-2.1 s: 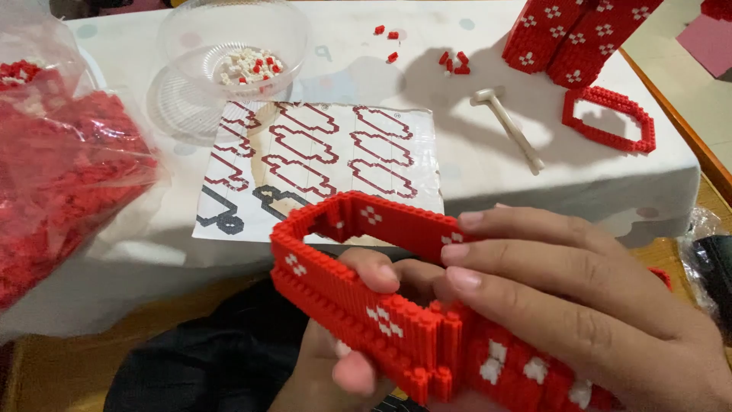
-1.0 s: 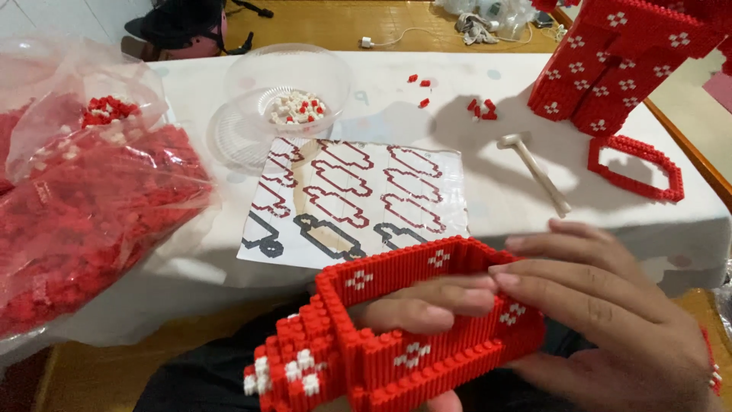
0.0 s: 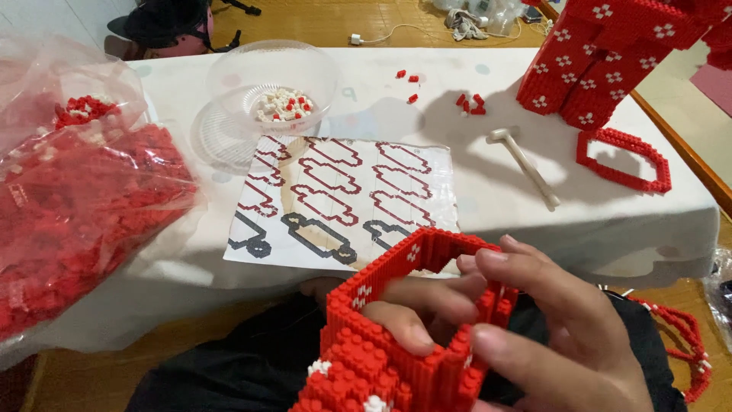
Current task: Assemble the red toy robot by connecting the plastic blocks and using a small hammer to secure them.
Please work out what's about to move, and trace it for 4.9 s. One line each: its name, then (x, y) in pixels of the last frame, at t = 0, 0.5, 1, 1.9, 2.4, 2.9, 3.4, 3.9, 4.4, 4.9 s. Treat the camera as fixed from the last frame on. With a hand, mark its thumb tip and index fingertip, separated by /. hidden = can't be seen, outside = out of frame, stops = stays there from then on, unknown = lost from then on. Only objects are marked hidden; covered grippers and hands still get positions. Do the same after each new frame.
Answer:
red block shoulder frame with white flowers: (406, 326) (412, 332) (418, 329) (360, 331) (344, 319) (362, 293) (367, 294) (412, 267) (404, 267) (407, 297)
left hand: (409, 357)/(423, 345) (422, 395)/(437, 349) (327, 398)/(377, 308) (223, 345)/(306, 389) (186, 347)/(265, 402) (232, 302)/(321, 307) (245, 293)/(333, 367) (381, 296)/(393, 260) (339, 308)/(361, 232) (336, 338)/(377, 272)
right hand: (470, 392)/(480, 338) (454, 375)/(426, 362) outside/(482, 292) (412, 373)/(408, 352) (527, 403)/(522, 204) (460, 301)/(410, 281) (444, 303)/(413, 298) (466, 325)/(432, 288) (446, 335)/(447, 289) (424, 341)/(438, 288)

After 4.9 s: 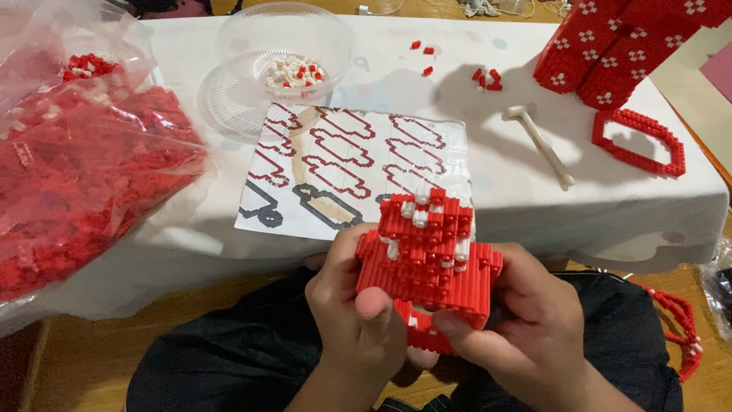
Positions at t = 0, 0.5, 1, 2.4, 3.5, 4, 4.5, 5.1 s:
red block shoulder frame with white flowers: (429, 269) (438, 321) (463, 327) (498, 242) (515, 288) (483, 333) (453, 349) (510, 359)
left hand: (370, 303)/(398, 244) (387, 225)/(449, 289) (422, 226)/(454, 238) (449, 312)/(425, 240) (436, 308)/(443, 250) (451, 328)/(448, 294) (440, 333)/(442, 324) (461, 346)/(464, 303)
right hand: (443, 314)/(456, 262) (518, 318)/(484, 206) (505, 318)/(462, 239) (622, 300)/(691, 147) (573, 305)/(554, 228) (523, 340)/(505, 310) (497, 398)/(449, 332) outside/(545, 327)

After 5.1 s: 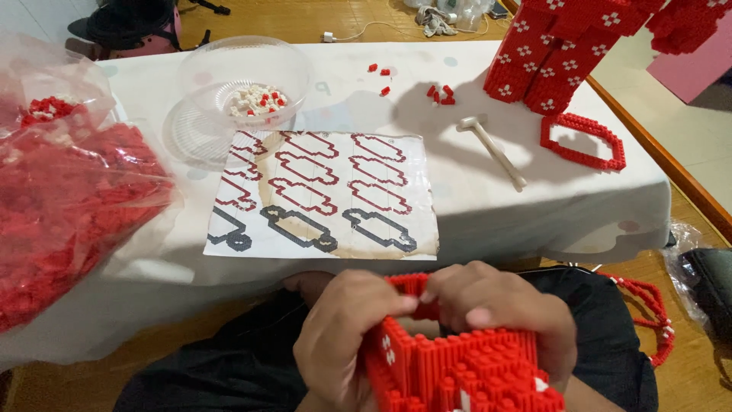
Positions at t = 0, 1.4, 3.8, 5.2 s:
red block shoulder frame with white flowers: (448, 349) (396, 246) (464, 326) (346, 202)
left hand: (401, 341)/(412, 303) (332, 286)/(324, 194) (411, 373)/(444, 356) (319, 239)/(343, 220)
right hand: (533, 391)/(479, 317) (454, 293)/(468, 226) (579, 403)/(407, 340) (479, 240)/(478, 186)

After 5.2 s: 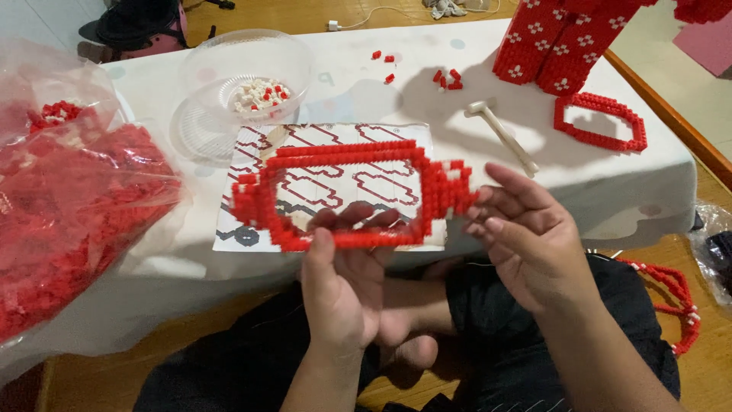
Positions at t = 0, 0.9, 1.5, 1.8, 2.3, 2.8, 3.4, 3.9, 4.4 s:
red block shoulder frame with white flowers: (349, 195) (373, 196) (405, 208) (447, 252) (404, 237) (399, 255) (411, 274) (405, 232) (428, 247)
left hand: (324, 233)/(347, 213) (361, 236)/(365, 200) (321, 228)/(398, 205) (355, 238)/(437, 233) (391, 280)/(414, 238) (402, 296)/(381, 232) (416, 327)/(401, 250) (420, 274)/(416, 251) (430, 301)/(450, 262)
right hand: (487, 229)/(486, 174) (491, 228)/(495, 180) (531, 302)/(536, 198) (509, 369)/(540, 190) (515, 238)/(479, 205) (502, 232)/(452, 211) (454, 298)/(463, 236) (445, 268)/(466, 217) (468, 274)/(464, 292)

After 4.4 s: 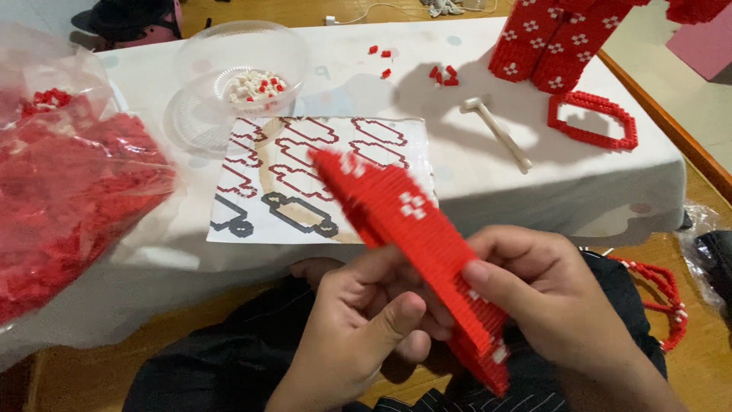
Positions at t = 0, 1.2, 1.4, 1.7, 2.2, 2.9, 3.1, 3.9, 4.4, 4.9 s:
red block shoulder frame with white flowers: (421, 246) (421, 271) (416, 276) (439, 281) (697, 16) outside outside outside stops
left hand: (422, 300)/(443, 261) (461, 324)/(454, 289) (461, 330)/(455, 293) (513, 374)/(513, 281) outside/(731, 6) outside outside outside outside (500, 51)/(483, 18)
right hand: (460, 273)/(457, 291) (455, 307)/(474, 333) (461, 316)/(474, 339) (553, 341)/(529, 318) outside outside outside outside outside (601, 75)/(601, 42)

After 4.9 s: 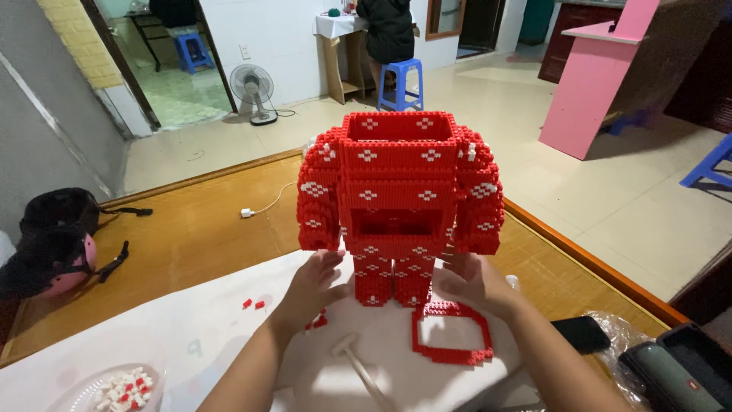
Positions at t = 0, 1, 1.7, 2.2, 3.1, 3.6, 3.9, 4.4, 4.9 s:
red block shoulder frame with white flowers: (398, 144) (357, 95) (203, 245) (238, 251) (243, 250) (252, 246) (252, 246) (252, 246) (256, 241)
red block robot body: (397, 229) (363, 210) (226, 386) (249, 372) (245, 372) (239, 380) stops
left hand: (354, 290)/(340, 253) (337, 257)/(334, 230) (223, 405)/(224, 361) (239, 396)/(238, 359) (256, 401)/(244, 388) (251, 407)/outside outside (1, 403)/outside (40, 397)/(39, 312)
right hand: (441, 292)/(439, 249) (397, 247)/(401, 218) (292, 380)/(280, 350) (313, 365)/(304, 342) (326, 398)/(325, 359) (364, 350)/(372, 349) (403, 340)/(392, 330) (353, 261)/(337, 202) (350, 257)/(325, 211)

